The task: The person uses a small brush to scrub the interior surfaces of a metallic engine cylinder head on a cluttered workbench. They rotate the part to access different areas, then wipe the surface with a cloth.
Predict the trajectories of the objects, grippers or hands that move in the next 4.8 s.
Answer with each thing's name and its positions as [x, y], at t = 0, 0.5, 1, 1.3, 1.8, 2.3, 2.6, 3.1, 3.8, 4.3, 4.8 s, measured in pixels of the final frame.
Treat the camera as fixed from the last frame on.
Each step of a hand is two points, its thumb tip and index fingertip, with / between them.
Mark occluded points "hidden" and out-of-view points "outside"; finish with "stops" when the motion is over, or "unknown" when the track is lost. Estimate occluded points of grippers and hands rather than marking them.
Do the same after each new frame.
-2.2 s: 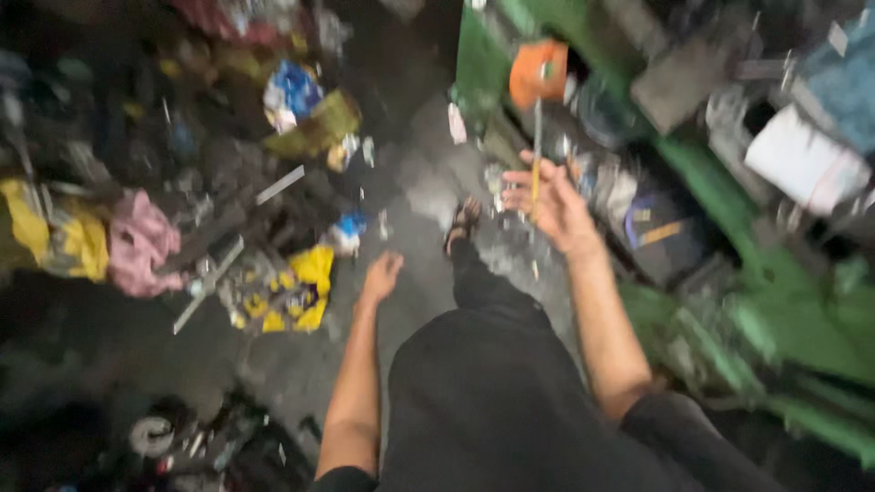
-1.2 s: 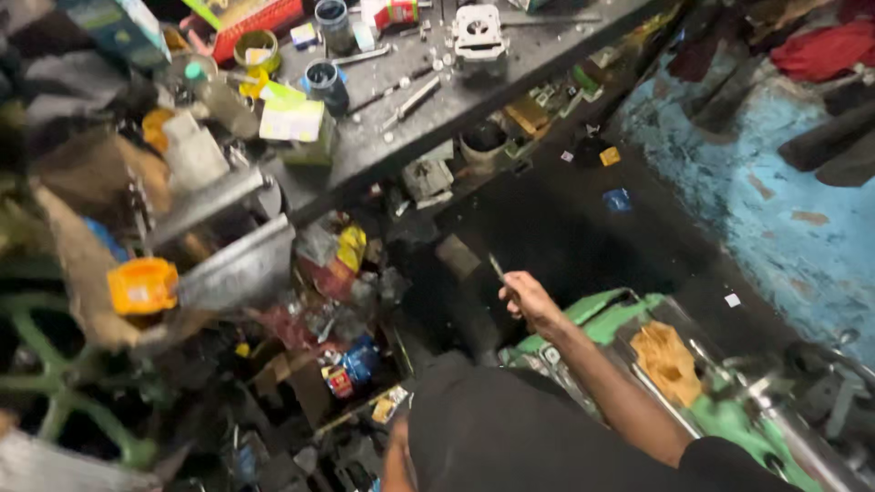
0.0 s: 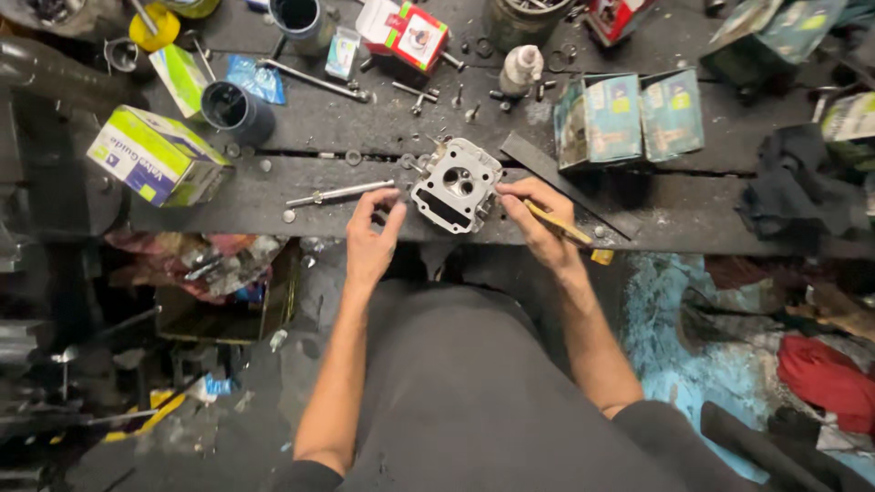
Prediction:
yellow-handled scraping tool: [547, 217] [515, 206] [512, 209] [513, 206] [503, 208] [509, 211] [509, 210] [515, 215] [501, 210] [504, 213] [509, 208]
left hand: [405, 211]/[393, 191] [437, 236]/[419, 147] [437, 236]/[427, 147] [436, 234]/[428, 147] [435, 235]/[433, 150] stops
right hand: [508, 200]/[500, 191] [481, 191]/[487, 196] [482, 195]/[490, 199] [480, 190]/[488, 200] [473, 190]/[479, 194] [478, 192]/[482, 203] [480, 189]/[485, 201] [482, 194]/[486, 207] [474, 188]/[482, 199] stops

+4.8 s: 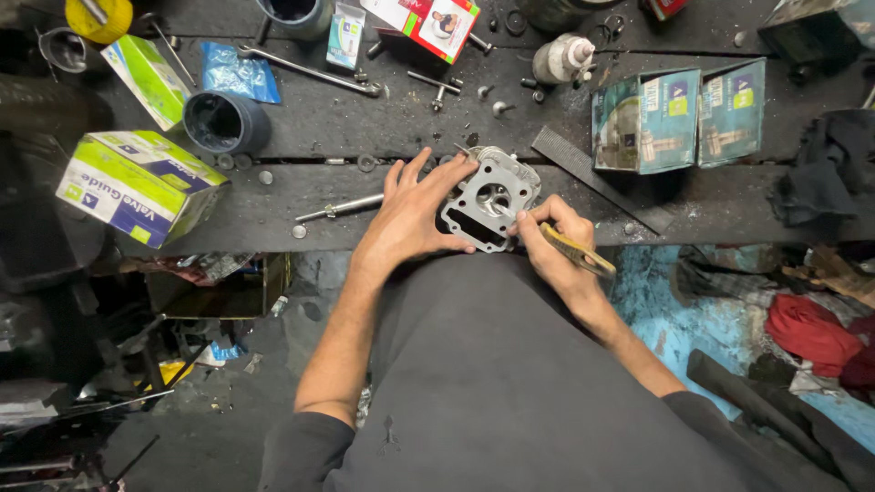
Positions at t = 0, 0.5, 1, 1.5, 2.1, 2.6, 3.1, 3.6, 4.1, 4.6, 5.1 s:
yellow-handled scraping tool: [556, 238] [558, 241] [548, 242] [556, 236] [559, 244] [562, 234] [571, 223] [571, 226] [561, 241] [568, 225] [556, 211]
left hand: [468, 257]/[471, 164] [468, 259]/[474, 165] [469, 259]/[464, 151] [465, 261]/[453, 141] [469, 260]/[460, 151] [466, 261]/[469, 155] stops
right hand: [521, 211]/[526, 224] [525, 213]/[529, 225] [516, 212]/[518, 216] [522, 223]/[530, 226] [527, 222]/[530, 225] [524, 221]/[528, 226] [529, 215]/[529, 214] [529, 210]/[538, 225] [528, 222]/[529, 222] [525, 220]/[541, 230] [529, 208]/[544, 210]

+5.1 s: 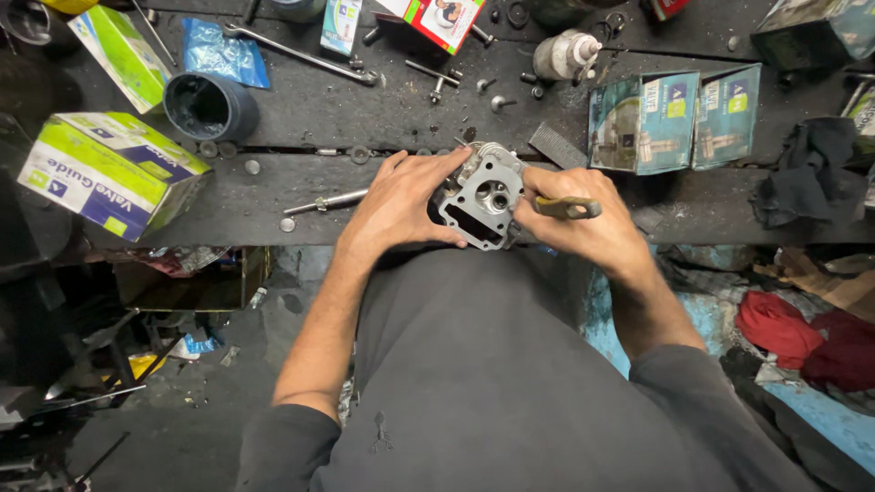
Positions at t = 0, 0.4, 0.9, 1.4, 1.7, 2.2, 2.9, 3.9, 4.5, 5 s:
yellow-handled scraping tool: [551, 206] [545, 210] [621, 209] [586, 214] [586, 207] [552, 180] [531, 224] [530, 202] [531, 166] [541, 159]
silver engine cylinder head: [485, 197] [483, 196] [491, 196] [491, 196] [492, 198] [464, 192] [460, 189] [461, 181] [466, 177] [464, 173]
left hand: [458, 252]/[466, 149] [456, 252]/[465, 147] [451, 223]/[439, 131] [445, 158]/[447, 148] [437, 170]/[441, 165] [443, 186]/[436, 182] [431, 168]/[465, 158] [425, 171]/[457, 148] [430, 169]/[461, 153] [436, 168]/[468, 162]
right hand: [523, 203]/[539, 205] [504, 205]/[522, 205] [561, 185]/[567, 185] [566, 179]/[561, 165] [554, 181]/[542, 167] [533, 150]/[520, 132] [498, 199]/[504, 210] [493, 180]/[501, 195] [498, 164]/[515, 173] [502, 161]/[519, 174]

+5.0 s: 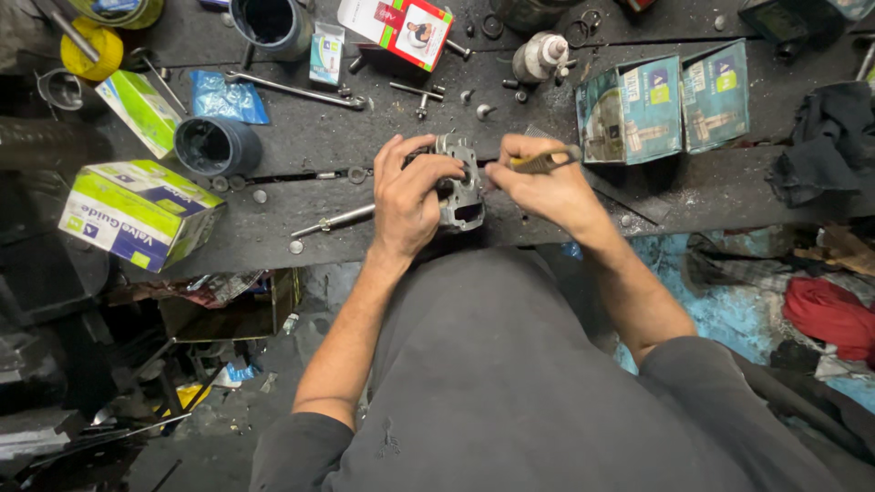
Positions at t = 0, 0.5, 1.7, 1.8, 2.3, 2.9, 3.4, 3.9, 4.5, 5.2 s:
yellow-handled scraping tool: [528, 163] [506, 173] [538, 195] [538, 195] [544, 186] [531, 176] [582, 148] [531, 195] [487, 195] [493, 203]
silver engine cylinder head: [453, 183] [456, 183] [456, 176] [457, 177] [457, 179] [459, 182] [461, 181] [418, 189] [419, 198] [420, 199]
left hand: [426, 182]/[455, 173] [427, 184]/[452, 179] [429, 187]/[450, 185] [428, 188]/[451, 182] [422, 184]/[447, 172] [428, 190]/[450, 181] [430, 192]/[451, 182] [357, 191]/[370, 169] [373, 205]/[383, 191] [377, 206]/[385, 192]
right hand: [489, 168]/[508, 179] [477, 172]/[492, 175] [496, 181]/[498, 187] [496, 180]/[500, 186] [502, 170]/[510, 184] [494, 182]/[504, 184] [527, 152]/[534, 158] [482, 201]/[487, 196] [446, 198]/[449, 189] [450, 202]/[457, 201]

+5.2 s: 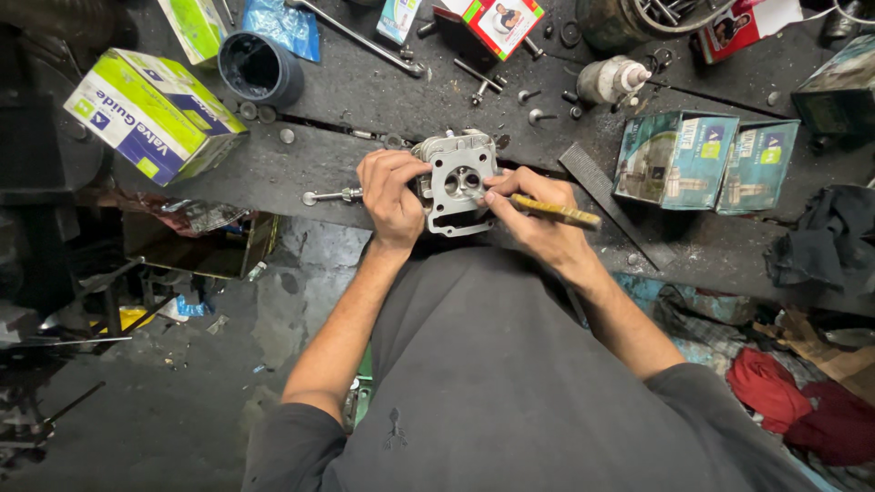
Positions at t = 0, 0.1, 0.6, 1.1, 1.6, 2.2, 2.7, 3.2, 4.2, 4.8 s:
yellow-handled scraping tool: [533, 206] [529, 212] [523, 183] [519, 187] [532, 193] [540, 197] [536, 200] [535, 202] [518, 215] [535, 171]
left hand: [409, 177]/[424, 165] [408, 176]/[423, 164] [411, 175]/[424, 166] [402, 168]/[411, 161] [399, 171]/[406, 160] [404, 172]/[412, 166] [405, 171]/[413, 167] [409, 171]/[417, 166] [400, 167]/[399, 157] [399, 173]/[406, 159]

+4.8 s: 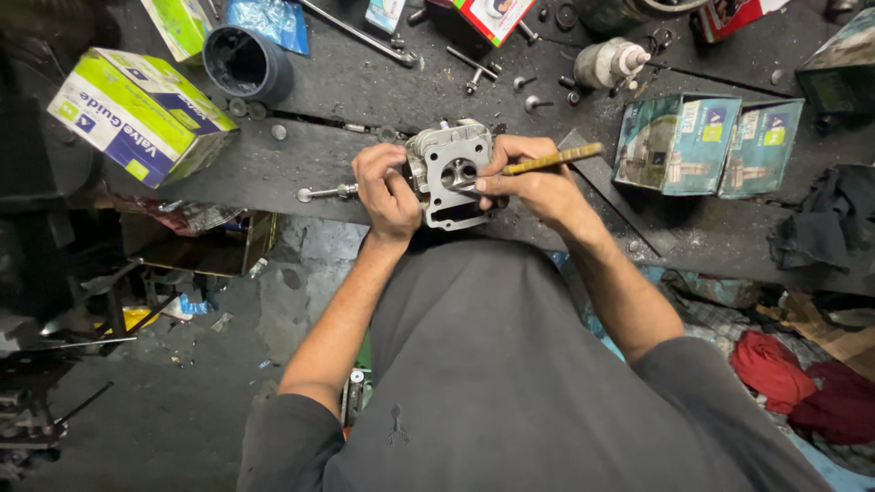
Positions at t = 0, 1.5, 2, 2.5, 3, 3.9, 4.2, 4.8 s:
yellow-handled scraping tool: [528, 165] [532, 176] [533, 177] [526, 177] [527, 171] [523, 205] [540, 206] [542, 181]
left hand: [391, 170]/[397, 157] [397, 175]/[408, 166] [395, 171]/[407, 164] [398, 173]/[412, 164] [397, 173]/[410, 164] [403, 181]/[410, 177] stops
right hand: [480, 184]/[492, 182] [484, 183]/[494, 185] [484, 183]/[498, 183] [480, 185]/[485, 184] [481, 183]/[490, 182] [476, 186]/[481, 192] [496, 190]/[501, 192] [498, 177]/[500, 178]

